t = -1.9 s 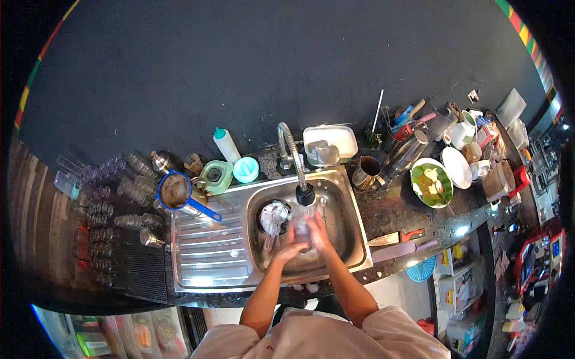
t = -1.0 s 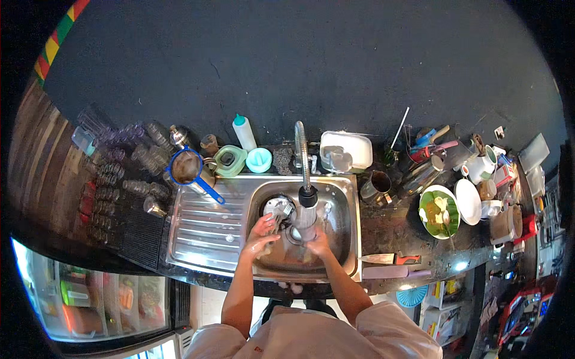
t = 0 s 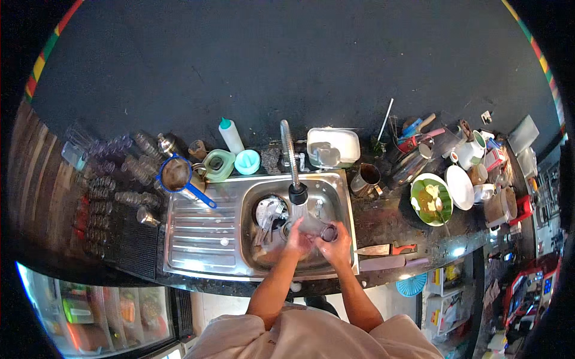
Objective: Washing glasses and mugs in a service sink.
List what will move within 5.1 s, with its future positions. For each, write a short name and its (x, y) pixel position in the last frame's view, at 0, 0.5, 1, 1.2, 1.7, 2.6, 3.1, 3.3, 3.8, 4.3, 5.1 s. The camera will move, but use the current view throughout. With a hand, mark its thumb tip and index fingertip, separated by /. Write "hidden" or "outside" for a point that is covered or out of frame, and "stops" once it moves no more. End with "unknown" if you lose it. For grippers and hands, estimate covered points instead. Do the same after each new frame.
tall purple-tinted clear glass: (317, 229) (309, 215) (299, 218) (303, 217) (311, 228) (305, 212) (306, 212) (308, 213) (311, 215) (310, 232) (316, 225)
left hand: (304, 218)/(314, 222) (295, 232)/(288, 204) (265, 232)/(261, 212) (265, 231)/(263, 211) (305, 209)/(317, 211) (279, 242)/(273, 218) (264, 242)/(260, 221) (262, 240)/(258, 219) (264, 235)/(264, 215) (307, 222)/(314, 225) (297, 202)/(305, 204)
right hand: (321, 238)/(331, 226) (299, 232)/(304, 217) (296, 234)/(301, 221) (299, 234)/(305, 221) (327, 233)/(331, 224) (298, 228)/(303, 215) (298, 230)/(301, 218) (299, 230)/(302, 217) (303, 234)/(309, 223) (307, 240)/(318, 225) (319, 239)/(328, 227)

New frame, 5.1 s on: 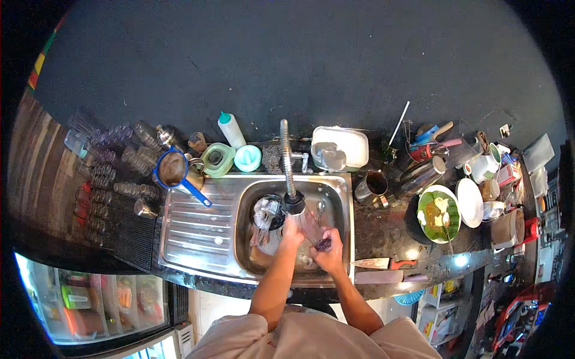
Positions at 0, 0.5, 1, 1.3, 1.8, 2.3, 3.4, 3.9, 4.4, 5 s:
tall purple-tinted clear glass: (312, 231) (312, 238) (298, 232) (269, 221) (306, 208) (284, 237) (160, 253) (87, 234) (74, 207) (70, 180)
left hand: (294, 205)/(303, 206) (289, 220)/(303, 217) (272, 221)/(279, 216) (256, 213)/(267, 210) (284, 191)/(295, 180) (286, 234)/(280, 220) (183, 228)/(199, 222) (114, 231)/(103, 225) (89, 211)/(91, 202) (78, 181)/(84, 168)
right hand: (314, 246)/(324, 234) (318, 249)/(324, 240) (306, 242)/(309, 233) (280, 220)/(285, 203) (316, 233)/(317, 223) (300, 187)/(300, 180) (314, 234)/(312, 233) (297, 236)/(296, 233) (277, 244)/(280, 243) (262, 252)/(262, 252)

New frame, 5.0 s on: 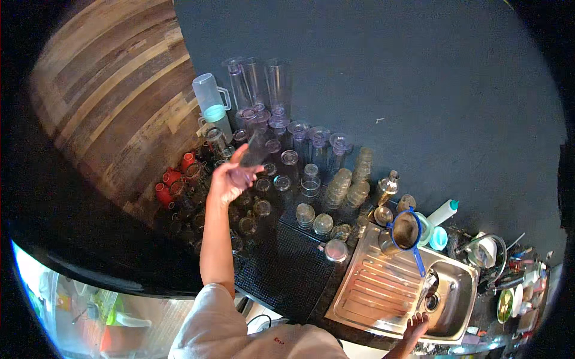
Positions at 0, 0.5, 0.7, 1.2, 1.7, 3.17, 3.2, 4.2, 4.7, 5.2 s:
tall purple-tinted clear glass: (250, 158) (259, 143) (269, 140) (267, 128) (269, 127) (284, 131) (284, 131) hidden hidden hidden
stainless steel mug: hidden hidden hidden hidden hidden hidden hidden (491, 281) (481, 318) (484, 309)
left hand: (238, 159)/(251, 146) (254, 128)/(266, 139) (257, 122)/(274, 139) (281, 141)/(269, 135) (279, 140)/(268, 135) (285, 162)/(275, 151) (296, 177)/(290, 165) (423, 328)/(425, 323) (448, 325)/(457, 307) (461, 317)/(470, 296)
right hand: (427, 315)/(425, 315) (428, 324)/(426, 324) (427, 326)/(425, 327) (426, 333)/(423, 335) (424, 329)/(419, 326) (422, 331)/(418, 330) (422, 332)/(419, 331) (478, 291)/(480, 289) (467, 323)/(471, 317) (465, 314)/(468, 314)

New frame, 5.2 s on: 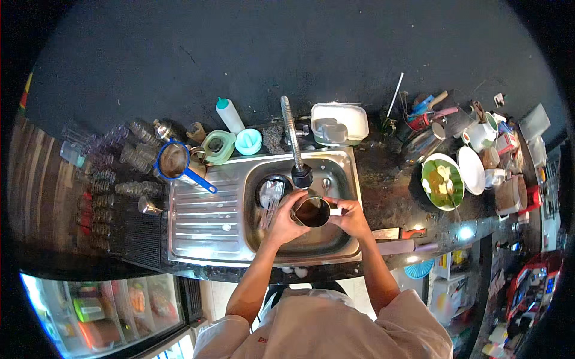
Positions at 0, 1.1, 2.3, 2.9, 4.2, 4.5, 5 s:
stainless steel mug: (311, 211) (297, 198) (302, 209) (304, 207) (302, 210) (306, 202) (307, 199)
left hand: (314, 225)/(307, 194) (310, 209)/(292, 186) (251, 232)/(240, 211) (255, 230)/(247, 209) (266, 223)/(265, 212) stops
right hand: (329, 219)/(335, 218) (317, 181)/(315, 187) (322, 190)/(323, 194) (323, 189)/(325, 193) (331, 197)/(329, 201) (330, 192)/(327, 195) (333, 185)/(333, 193)

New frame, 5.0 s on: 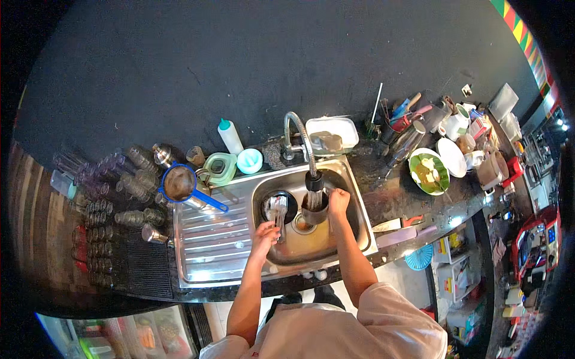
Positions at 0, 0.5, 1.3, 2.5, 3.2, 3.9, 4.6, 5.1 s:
stainless steel mug: (314, 207) (317, 200) (316, 203) (315, 207) (307, 222) (298, 220) (317, 218) (284, 239)
left hand: (277, 233)/(276, 223) (276, 233)/(275, 223) (276, 235)/(276, 225) (287, 230)/(286, 220) (296, 214)/(305, 214) (284, 212)/(296, 209) (313, 223)/(310, 226) (284, 233)/(277, 240)
right hand: (337, 191)/(338, 198) (334, 183)/(337, 193) (334, 187)/(338, 195) (336, 189)/(337, 197) (309, 197)/(301, 200) (306, 201)/(297, 207) (308, 172)/(304, 171) (322, 141)/(323, 135)

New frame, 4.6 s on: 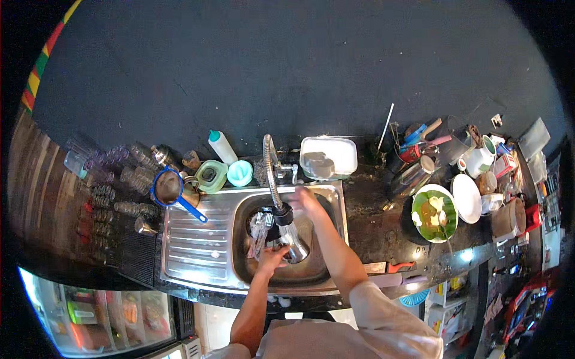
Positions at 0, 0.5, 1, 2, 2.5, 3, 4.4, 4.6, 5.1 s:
stainless steel mug: (292, 243) (254, 260) (245, 256) (261, 258) (245, 273) (265, 250) (262, 254) (260, 252) (259, 248)
grey scouring sponge: (317, 164) (310, 163) (310, 159) (278, 244) (261, 264) (288, 268) (273, 260) hidden hidden
left hand: (286, 248)/(284, 249) (255, 253)/(247, 259) (262, 247)/(252, 240) (237, 242)/(243, 247) (249, 246)/(243, 255) (236, 247)/(252, 241) (247, 240)/(257, 241) (248, 237)/(256, 238) (250, 239)/(252, 235)
right hand: (291, 194)/(290, 192) (308, 163)/(313, 156) (306, 154)/(313, 151) (284, 251)/(284, 236) (265, 262)/(263, 255) (288, 254)/(285, 259) (279, 278)/(270, 268) (277, 275)/(272, 267) (262, 267)/(249, 245)

